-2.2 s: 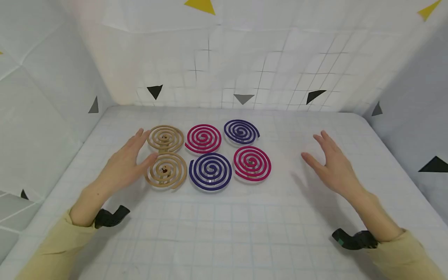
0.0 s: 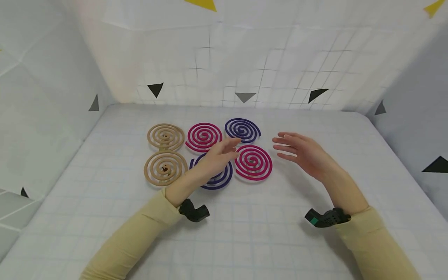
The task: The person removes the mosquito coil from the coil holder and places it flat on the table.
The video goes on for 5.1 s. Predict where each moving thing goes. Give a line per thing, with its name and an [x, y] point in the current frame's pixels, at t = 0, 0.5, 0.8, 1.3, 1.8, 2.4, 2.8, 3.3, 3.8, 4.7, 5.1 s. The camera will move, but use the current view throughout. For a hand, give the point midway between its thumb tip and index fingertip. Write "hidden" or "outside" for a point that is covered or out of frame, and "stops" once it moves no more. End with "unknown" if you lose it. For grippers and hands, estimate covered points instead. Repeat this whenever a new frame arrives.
pink mosquito coil: [253, 163] [253, 163] [253, 163] [253, 163] [253, 162] [254, 160] [254, 154] [256, 153] [263, 140] [276, 105] [282, 107]
left hand: [245, 147] [243, 148] [245, 150] [244, 151] [244, 151] [244, 150] [244, 148] [245, 149] [249, 138] [260, 101] [265, 105]
right hand: [285, 136] [280, 140] [278, 144] [275, 148] [273, 153] [274, 152] [276, 150] [277, 148] [284, 136] [302, 102] [306, 104]

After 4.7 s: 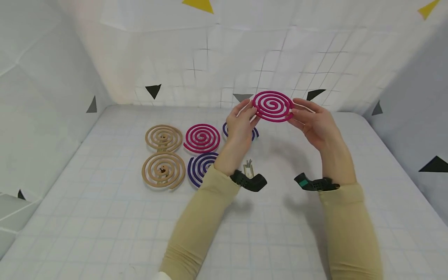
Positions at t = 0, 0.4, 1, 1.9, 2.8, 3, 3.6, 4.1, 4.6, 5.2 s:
pink mosquito coil: [273, 106] [279, 108] [281, 111] [283, 120] [285, 130] [285, 131] [285, 131] [283, 130] stops
left hand: [257, 102] [262, 106] [265, 110] [270, 122] [276, 132] [276, 133] stops
right hand: [299, 103] [303, 105] [305, 107] [306, 117] [308, 126] [308, 128] [307, 129] stops

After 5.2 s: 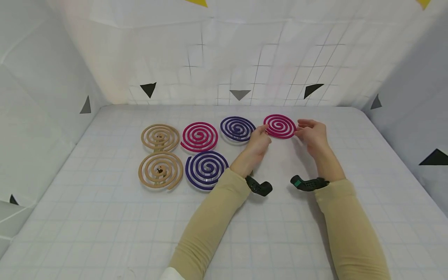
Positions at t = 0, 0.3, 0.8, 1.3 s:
left hand: [275, 133] [275, 134] [276, 134] [268, 122]
right hand: [303, 126] [302, 125] [301, 125] [303, 105]

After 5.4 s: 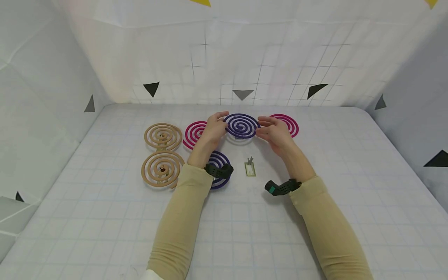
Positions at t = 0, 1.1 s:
purple mosquito coil: [242, 125] [247, 118]
right hand: [263, 124] [272, 116]

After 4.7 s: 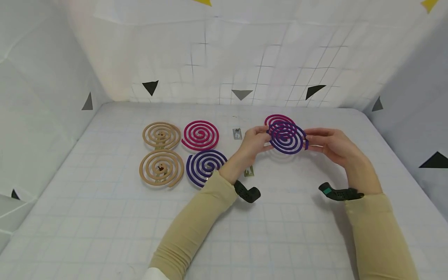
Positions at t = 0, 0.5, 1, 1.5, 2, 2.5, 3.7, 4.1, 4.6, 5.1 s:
purple mosquito coil: [287, 138] [289, 145] [291, 151] [291, 153] [291, 151] [291, 150] [288, 146] [286, 144] stops
left hand: [274, 133] [277, 138] [279, 140] [280, 142] [280, 141] [282, 144] [281, 141] [278, 140] stops
right hand: [310, 134] [312, 140] [312, 146] [314, 149] [313, 146] [312, 142] [308, 137] stops

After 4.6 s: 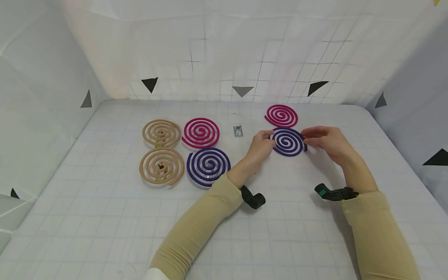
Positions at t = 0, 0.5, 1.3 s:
left hand: [279, 138] [278, 138] [257, 117]
right hand: [308, 134] [309, 133] [302, 110]

